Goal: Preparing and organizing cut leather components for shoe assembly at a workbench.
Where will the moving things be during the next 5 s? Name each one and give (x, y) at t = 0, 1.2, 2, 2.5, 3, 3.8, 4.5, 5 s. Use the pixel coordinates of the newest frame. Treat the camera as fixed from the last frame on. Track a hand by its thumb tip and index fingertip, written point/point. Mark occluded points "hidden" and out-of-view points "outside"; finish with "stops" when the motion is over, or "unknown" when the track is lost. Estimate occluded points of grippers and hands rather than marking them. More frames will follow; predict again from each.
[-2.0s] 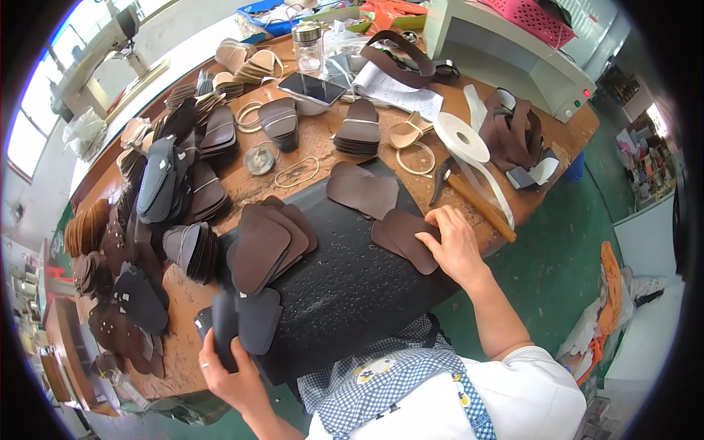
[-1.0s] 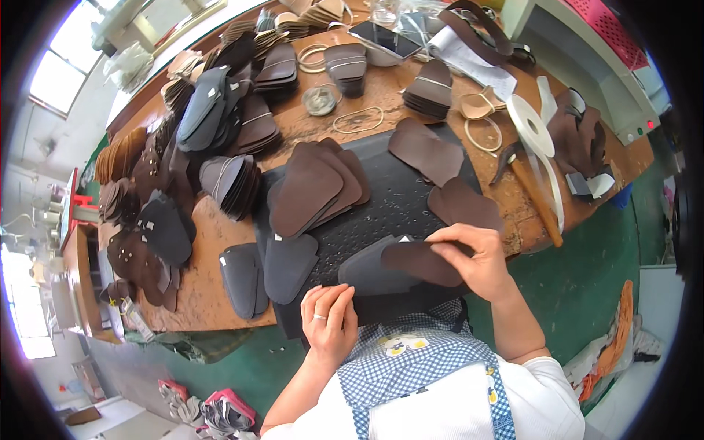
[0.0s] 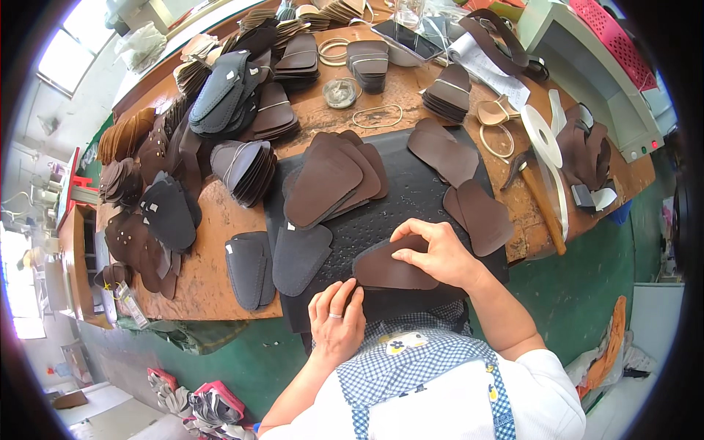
brown leather piece: (393, 267) (407, 256) (336, 172) stops
brown leather piece: (485, 217) (485, 217) (468, 215) (451, 242) (396, 263) (397, 262) (389, 262) (377, 264)
dark grey lining piece: (300, 257) (300, 257) (345, 266) (397, 262) hidden hidden hidden hidden
left hand: (353, 308)/(358, 289) (372, 248)/(373, 228) (329, 288)/(329, 269) (373, 294)/(381, 276) (355, 298)/(362, 283) (355, 295)/(359, 285) (371, 290)/(374, 263) (366, 258)/(360, 246)
right hand: (396, 255)/(397, 242) (438, 246)/(444, 232) (478, 226)/(487, 210) (458, 236)/(461, 223) (398, 256)/(400, 241) (421, 261)/(424, 239) (403, 284)/(406, 237) (394, 271)/(383, 238)

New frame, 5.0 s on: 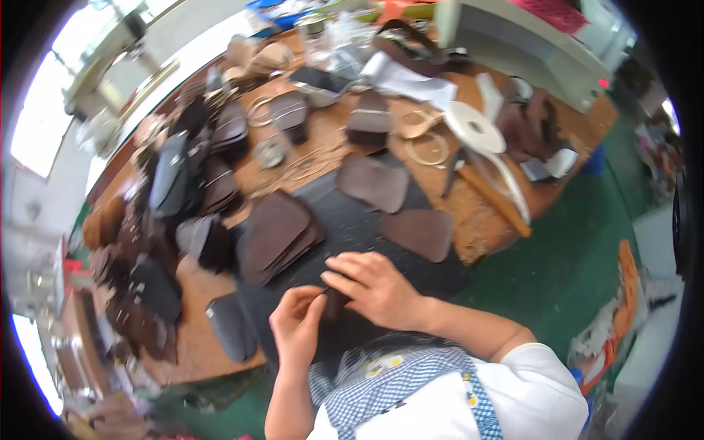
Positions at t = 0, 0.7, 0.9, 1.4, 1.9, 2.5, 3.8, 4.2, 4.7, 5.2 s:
brown leather piece: (334, 300) (280, 228) (280, 228) (280, 228) (280, 228) (280, 228) hidden hidden hidden hidden
brown leather piece: (418, 232) (407, 262) (411, 256) (463, 216) (386, 285) (355, 294) (280, 236) (274, 235) stops
dark grey lining piece: (231, 326) (231, 326) (231, 326) (229, 324) (338, 292) hidden hidden hidden hidden hidden
left hand: (321, 298)/(313, 289) (219, 269)/(204, 259) (234, 323)/(210, 312) (227, 331)/(214, 317) (335, 322)/(334, 305) (330, 334)/(331, 319) (250, 238)/(239, 217) (231, 332)/(205, 320) (246, 339)/(220, 331) (247, 343)/(230, 336)
right hand: (349, 304)/(326, 278) (405, 249)/(408, 235) (405, 246)/(408, 224) (467, 205)/(462, 189) (382, 273)/(379, 261) (350, 281)/(349, 272) (409, 231)/(414, 214) (426, 232)/(433, 213) (426, 228)/(432, 211) (431, 230)/(440, 216)

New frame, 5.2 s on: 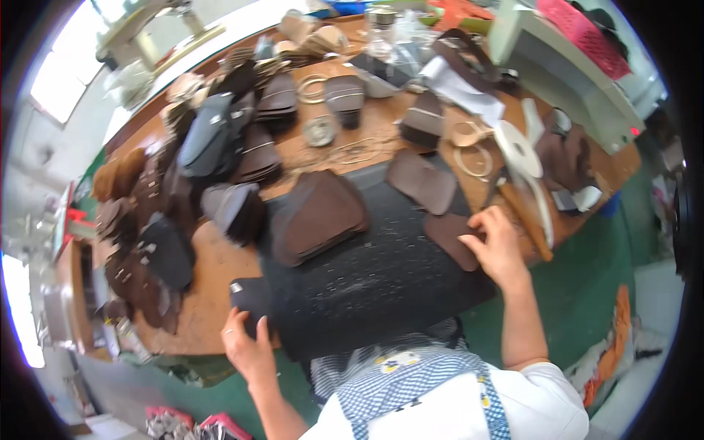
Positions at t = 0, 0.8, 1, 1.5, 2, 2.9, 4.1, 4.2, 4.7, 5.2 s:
brown leather piece: (451, 238) (450, 238) (445, 237) (385, 288) (379, 286) (320, 219) (314, 215) stops
brown leather piece: hidden hidden hidden (451, 238) (451, 238) (451, 238) (445, 261) (428, 261) (368, 294) (374, 289)
dark grey lining piece: (253, 302) (377, 298) (382, 286) (357, 283) hidden hidden hidden hidden hidden hidden
dark grey lining piece: hidden (242, 314) (242, 314) (242, 314) (242, 314) (242, 314) (350, 289) (375, 293) hidden hidden
left hand: (256, 325)/(239, 315) (357, 320)/(341, 282) (365, 307)/(348, 271) (351, 337)/(355, 321) (353, 338)/(358, 319) (288, 226)/(278, 208) (328, 318)/(325, 300) (366, 318)/(363, 297) (346, 336)/(347, 321) (343, 335)/(346, 321)
right hand: (463, 238)/(474, 227) (454, 240)/(467, 227) (454, 241)/(469, 231) (391, 276)/(400, 261) (385, 277)/(392, 258) (452, 240)/(460, 226) (455, 249)/(462, 237) (436, 254)/(444, 241) (375, 284)/(377, 270) (396, 278)/(400, 262)

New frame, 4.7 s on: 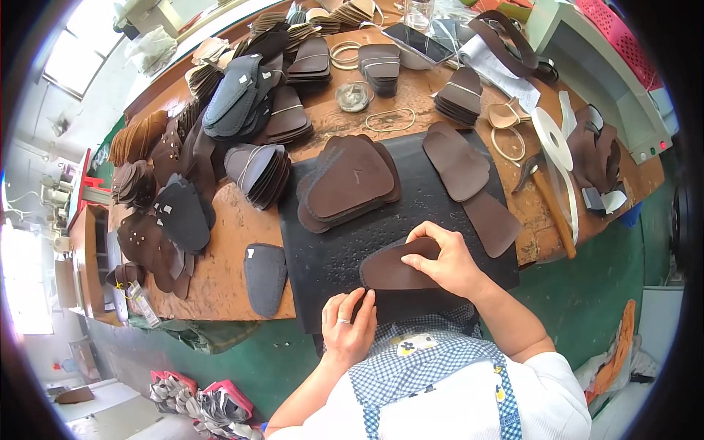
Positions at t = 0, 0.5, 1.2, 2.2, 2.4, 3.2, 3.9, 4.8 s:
brown leather piece: (398, 267) (404, 263) (422, 258) (411, 274) (414, 272) (417, 257) (356, 172) (356, 172)
brown leather piece: (492, 223) (492, 223) (492, 223) (492, 223) (492, 223) (492, 223) (492, 223) (480, 254)
left hand: (367, 309)/(371, 293) (365, 307)/(370, 294) (391, 244)/(389, 220) (399, 291)/(376, 265) (401, 292)/(378, 265) (423, 330)/(438, 286) (309, 191)/(290, 157) (268, 281)/(262, 274)
right hand: (405, 258)/(409, 244) (427, 254)/(433, 238) (433, 250)/(436, 235) (412, 247)/(419, 222) (417, 249)/(423, 222) (433, 253)/(438, 250) (488, 223)/(505, 201) (507, 257)/(513, 261)

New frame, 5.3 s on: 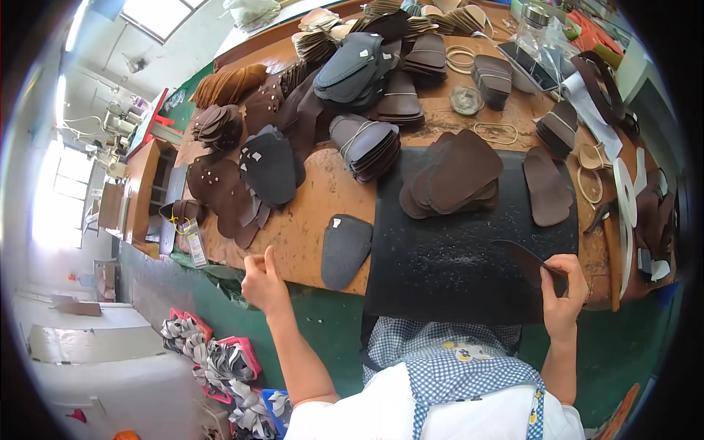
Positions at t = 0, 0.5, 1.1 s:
brown leather piece: (528, 264) (507, 256) (515, 264)
dark grey lining piece: (345, 250) (348, 241) (479, 285)
left hand: (269, 254)/(266, 258) (345, 266)/(338, 257) (452, 299)/(470, 286)
right hand: (544, 272)/(549, 268) (531, 260)/(534, 256) (526, 257)/(535, 244)

